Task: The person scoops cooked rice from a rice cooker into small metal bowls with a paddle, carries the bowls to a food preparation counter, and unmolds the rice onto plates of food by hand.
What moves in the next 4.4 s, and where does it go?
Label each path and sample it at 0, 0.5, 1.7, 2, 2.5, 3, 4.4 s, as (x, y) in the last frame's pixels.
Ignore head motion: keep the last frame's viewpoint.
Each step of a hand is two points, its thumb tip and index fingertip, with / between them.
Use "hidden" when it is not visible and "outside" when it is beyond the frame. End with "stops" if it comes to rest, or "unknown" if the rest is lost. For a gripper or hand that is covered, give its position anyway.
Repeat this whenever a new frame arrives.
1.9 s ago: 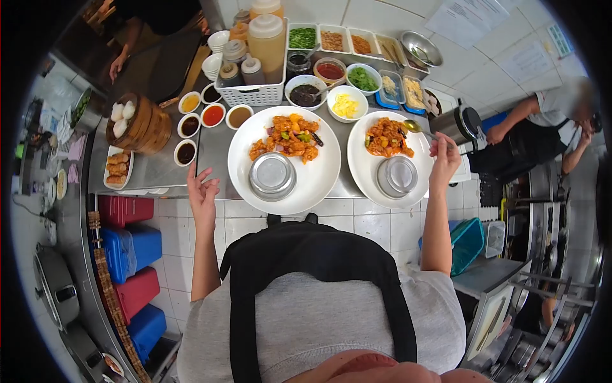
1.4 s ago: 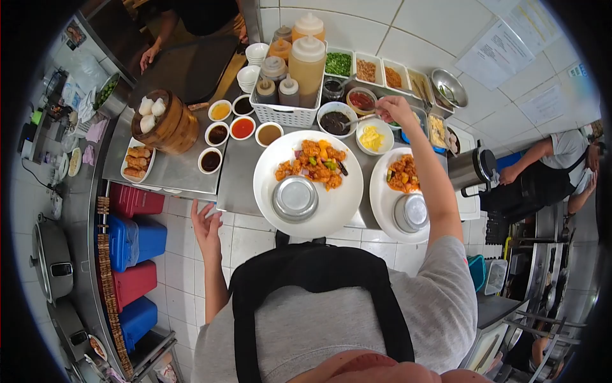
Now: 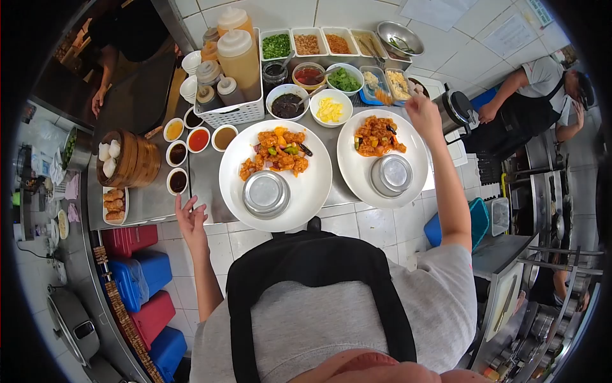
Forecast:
large white plate of stir-fry: (275, 174) (275, 174) (275, 174) (275, 174) (275, 174) (274, 175) (106, 311)
white plate of saucy stir-fry: (382, 158) (382, 158) (382, 158) (382, 158) (382, 158) (380, 158) (109, 257)
small metal rice mold bowl: (266, 193) (266, 193) (266, 193) (266, 193) (266, 193) (265, 193) (111, 326)
small metal rice mold bowl: (391, 175) (391, 175) (391, 175) (391, 175) (391, 175) (390, 177) (121, 251)
metal garnish spoon: (391, 100) (397, 111) (321, 73) (288, 134) (343, 53) hidden hidden
left hand: (199, 208)/(178, 195) (197, 207)/(175, 193) (200, 220)/(177, 208) (213, 223)/(195, 209) (249, 224)/(242, 207) (259, 222)/(254, 207) (123, 332)/(119, 328)
right hand: (408, 105)/(410, 105) (408, 116)/(407, 115) (344, 73)/(341, 72) (308, 130)/(305, 128) (352, 61)/(347, 57) (431, 126)/(433, 116) (129, 254)/(126, 244)

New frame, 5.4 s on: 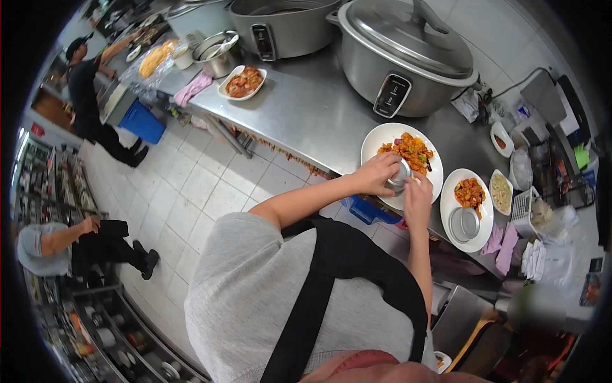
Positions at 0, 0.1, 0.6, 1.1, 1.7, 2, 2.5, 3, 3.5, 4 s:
small metal rice mold bowl: (397, 174) (397, 171) (396, 167) (392, 124) (379, 127) (302, 98) (183, 50) hidden hidden hidden
small metal rice mold bowl: (464, 223) (464, 223) (464, 223) (464, 223) (464, 223) (464, 223) (464, 223) (465, 218) (465, 225) (485, 201)
round metal mold insert: hidden hidden hidden (390, 164) (397, 138) (308, 105) (183, 52) hidden hidden hidden
left hand: (392, 191)/(392, 175) (391, 186)/(389, 173) (390, 184)/(386, 168) (393, 107)/(398, 119) (371, 117)/(375, 121) (283, 87)/(290, 92) (191, 41)/(177, 51) (400, 113)/(413, 99) (455, 234)/(462, 223) (487, 207)/(483, 195)
right hand: (410, 186)/(413, 177) (401, 179)/(403, 171) (399, 173)/(398, 175) (387, 180)/(394, 179) (410, 131)/(415, 134) (415, 128)/(414, 127) (439, 192)/(441, 192) (467, 226)/(470, 222) (468, 230)/(466, 229) (483, 237)/(484, 234)

